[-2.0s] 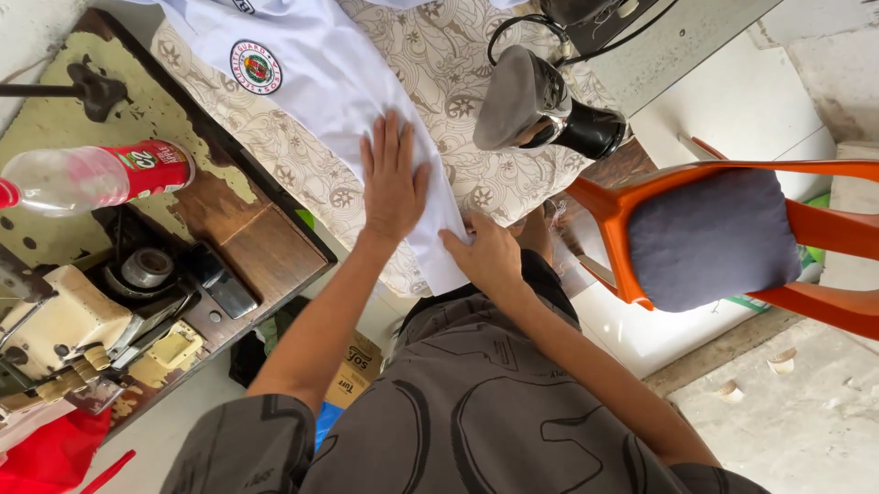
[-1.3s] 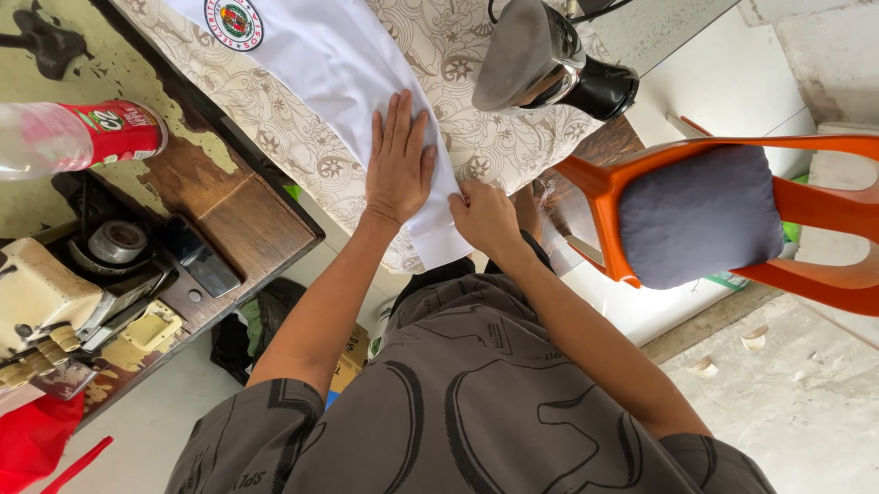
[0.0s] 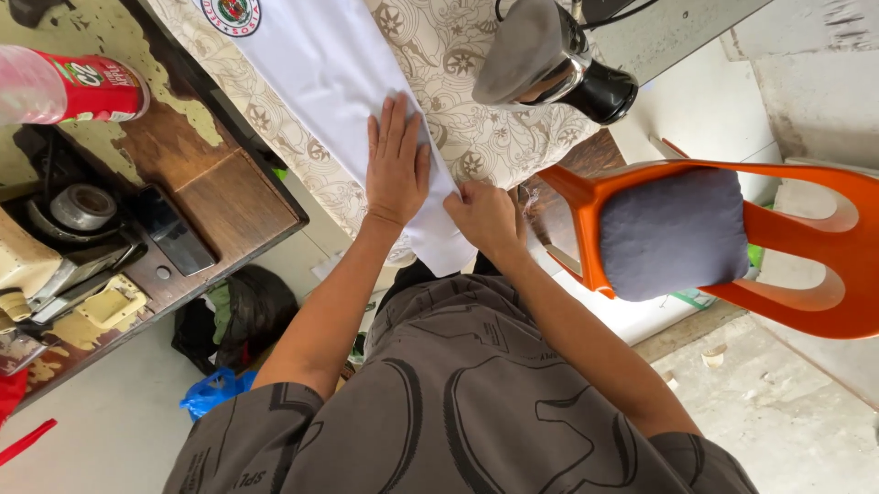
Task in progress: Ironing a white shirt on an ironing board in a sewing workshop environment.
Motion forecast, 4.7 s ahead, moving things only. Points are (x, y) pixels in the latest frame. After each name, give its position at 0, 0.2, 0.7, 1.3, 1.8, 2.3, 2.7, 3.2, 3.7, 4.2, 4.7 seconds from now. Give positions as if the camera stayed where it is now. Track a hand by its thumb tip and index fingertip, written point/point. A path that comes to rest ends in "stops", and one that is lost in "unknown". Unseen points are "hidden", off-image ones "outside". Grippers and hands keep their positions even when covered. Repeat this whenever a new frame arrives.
white uniform shirt with patches: (330, 75) (330, 74) (337, 81) (339, 85) (321, 94) outside outside outside (276, 9) (275, 27) (257, 35)
black and chrome electric iron: (549, 63) (549, 63) (549, 63) (458, 155) (391, 165) (365, 87) (346, 142) (317, 108) (389, 220) (394, 241) (346, 169)
left hand: (428, 144)/(420, 112) (429, 144)/(419, 111) (461, 168)/(419, 108) (478, 220)/(458, 198) (416, 239)/(390, 239) (407, 236)/(417, 238) (407, 232)/(419, 232) (414, 231)/(422, 233) (416, 245)/(427, 239) (432, 248)/(433, 241) (424, 264)/(437, 269)
right hand: (449, 202)/(455, 207) (449, 202)/(457, 204) (516, 167)/(546, 152) (457, 170)/(448, 120) (381, 181)/(386, 151) (344, 94)/(344, 62) (333, 163)/(328, 123) (284, 123)/(294, 83) (406, 238)/(375, 216) (420, 256)/(389, 247) (334, 190)/(324, 158)

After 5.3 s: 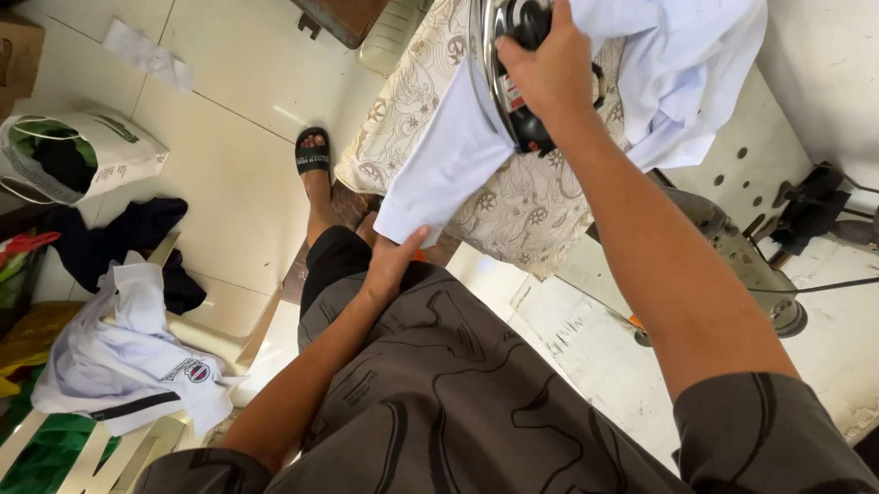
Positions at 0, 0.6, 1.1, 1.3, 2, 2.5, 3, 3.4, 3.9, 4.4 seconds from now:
white uniform shirt with patches: (625, 21) (617, 23) outside (652, 7) (619, 13) (618, 21) (662, 105) (601, 71) (585, 50) (581, 51)
black and chrome electric iron: (515, 62) (501, 165) (556, 140) (590, 98) (516, 192) (619, 307) (639, 301) (607, 313) (578, 227) (590, 220)
left hand: (423, 225)/(400, 201) (444, 234)/(421, 236) (446, 235)/(423, 239) (447, 229)/(419, 234) (398, 203)/(389, 200) (309, 215)/(295, 203) (571, 230)/(532, 208) (555, 203)/(585, 183) (562, 163)/(557, 160) (556, 193)/(562, 166)
right hand: (501, 43)/(532, 20) (488, 164)/(520, 140) (546, 121)/(579, 116) (576, 84)/(610, 84) (491, 204)/(507, 175) (613, 324)/(651, 304) (621, 311)/(651, 317) (596, 324)/(609, 333) (578, 219)/(594, 228) (586, 207)/(604, 214)

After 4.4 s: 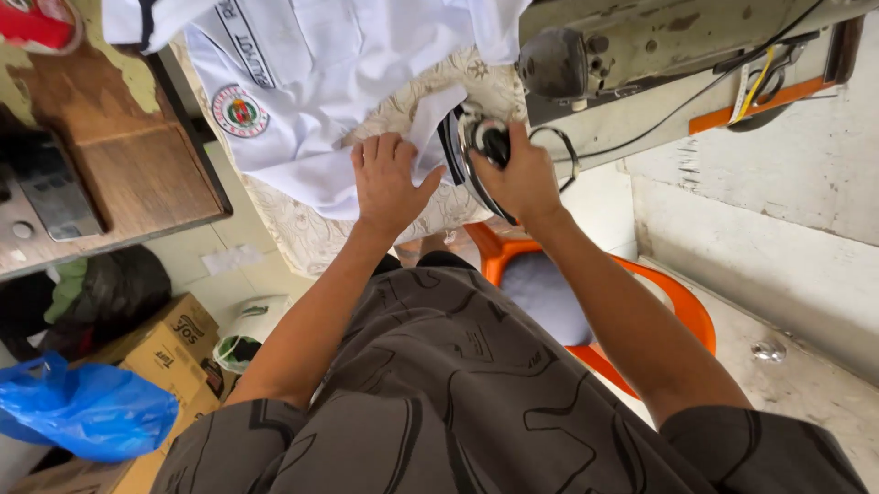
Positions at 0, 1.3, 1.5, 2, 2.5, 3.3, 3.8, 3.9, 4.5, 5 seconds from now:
white uniform shirt with patches: (323, 71) (337, 77) (331, 84) (323, 65) (325, 65) (334, 84) (354, 85) (349, 82) (343, 81) (334, 101)
black and chrome electric iron: (488, 158) (473, 170) (470, 146) (463, 125) (471, 144) (532, 231) (658, 145) (656, 148) (656, 156) (534, 223)
left hand: (439, 168)/(414, 152) (422, 123)/(411, 126) (414, 118)/(406, 121) (422, 126)/(407, 119) (423, 130)/(411, 119) (414, 186)/(394, 175) (456, 207)/(459, 201) (444, 227)/(449, 219) (345, 171)/(346, 174) (389, 157)/(394, 141)
right hand: (468, 157)/(500, 135) (464, 174)/(490, 151) (458, 144)/(488, 129) (449, 136)/(483, 124) (453, 141)/(488, 127) (522, 243)/(548, 219) (650, 183)/(686, 164) (644, 185)/(682, 164) (642, 187)/(679, 169) (538, 238)/(547, 193)

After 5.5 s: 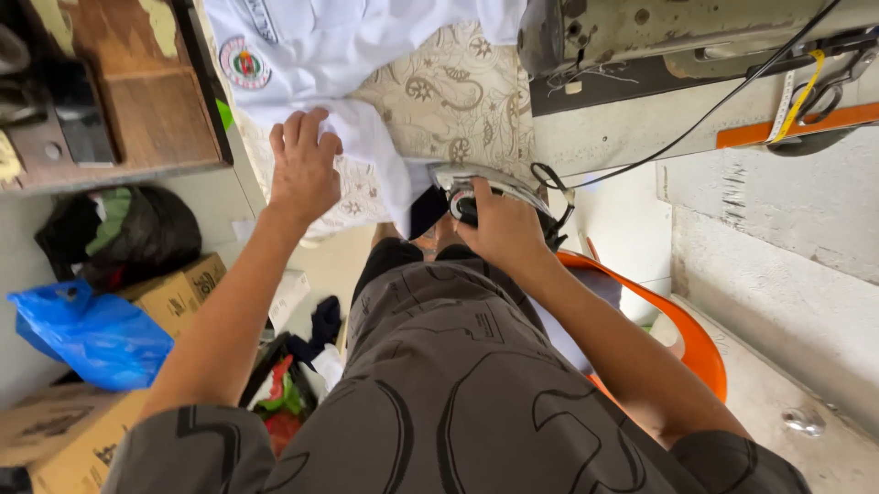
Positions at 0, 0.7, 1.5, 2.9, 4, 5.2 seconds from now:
white uniform shirt with patches: (327, 48) (327, 43) (322, 36) (323, 39) (317, 52) outside
black and chrome electric iron: (483, 199) (455, 166) (430, 144) (471, 213) (611, 169) (583, 141)
left hand: (324, 169)/(335, 148) (348, 112)/(365, 105) (346, 110)/(349, 108) (431, 224)/(432, 189) (173, 226)/(198, 190) (343, 171)/(352, 165)
right hand: (457, 228)/(477, 186) (432, 202)/(455, 166) (434, 189)/(452, 155) (465, 220)/(497, 198) (618, 185)/(635, 165) (386, 161)/(420, 163)

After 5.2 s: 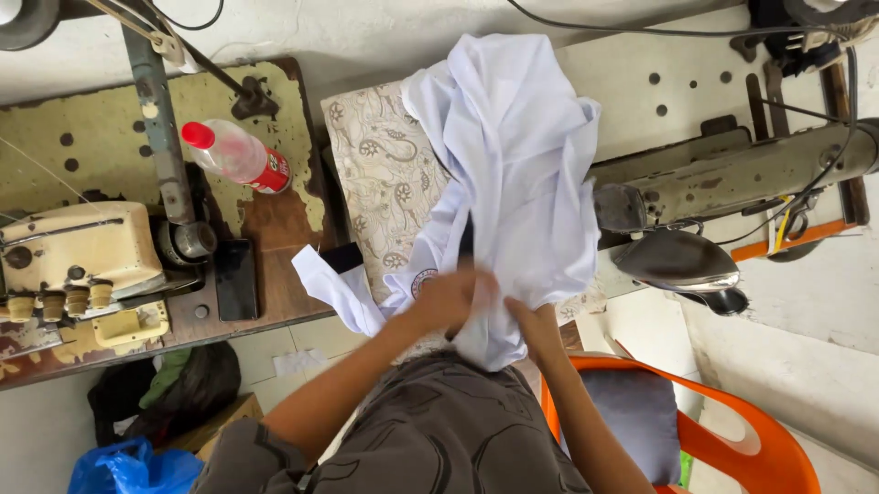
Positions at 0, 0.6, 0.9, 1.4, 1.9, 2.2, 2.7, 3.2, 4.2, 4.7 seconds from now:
white uniform shirt with patches: (508, 185) (484, 190) (449, 212) (411, 180) (416, 211) (409, 214) (421, 207) (411, 233) (425, 250) (406, 236)
left hand: (496, 301)/(490, 295) (420, 40)/(424, 31) (420, 85)/(393, 94) (451, 266)/(460, 259) (396, 231)/(399, 239) (483, 226)/(476, 231) (408, 204)/(405, 198) (396, 335)/(396, 317) (325, 279)/(338, 275) (397, 329)/(408, 310)
right hand: (510, 290)/(524, 287) (451, 310)/(439, 303) (462, 363)/(461, 362) (389, 279)/(390, 255) (521, 349)/(521, 334) (513, 330)/(520, 305) (511, 316)/(518, 291) (518, 307)/(534, 287) (706, 410)/(710, 399) (547, 389)/(539, 385)

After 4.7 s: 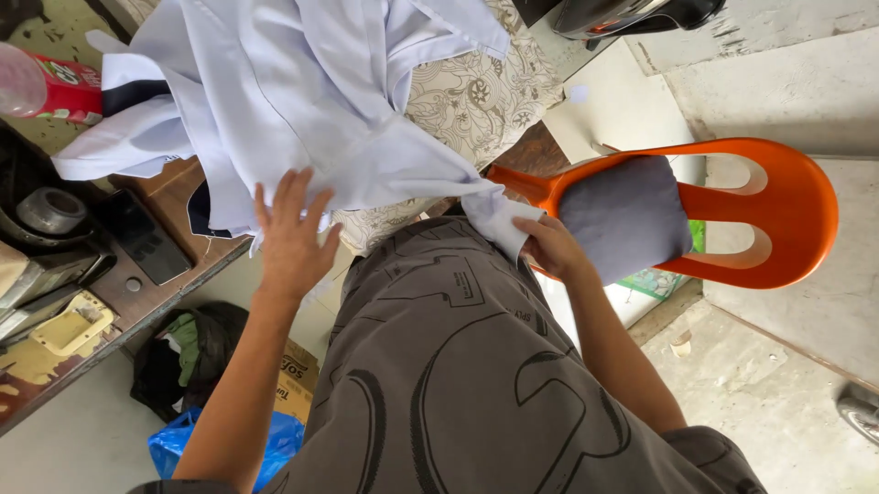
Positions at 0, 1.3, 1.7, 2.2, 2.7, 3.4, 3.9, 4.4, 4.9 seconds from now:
white uniform shirt with patches: (295, 110) (306, 71) (283, 99) (288, 89) (281, 105) (263, 100) (271, 100) (264, 95) (265, 92)
black and chrome electric iron: (632, 14) (632, 14) (632, 14) (632, 14) (630, 41) (493, 85) (493, 88) (487, 71) (488, 65)
left hand: (329, 218)/(325, 190) outside (493, 125)/(453, 66) (428, 86)/(430, 63) (431, 79)/(430, 64) (442, 85)/(424, 64) (430, 78)/(424, 72) (424, 61)/(420, 66) (426, 35)/(421, 39)
right hand: (524, 214)/(517, 215) (546, 99)/(512, 106) (504, 133)/(519, 118) (585, 75)/(617, 58) (615, 81)/(647, 19) (482, 98)/(511, 70) (478, 90)/(508, 65) (476, 77)/(502, 42) (477, 71)/(493, 21)

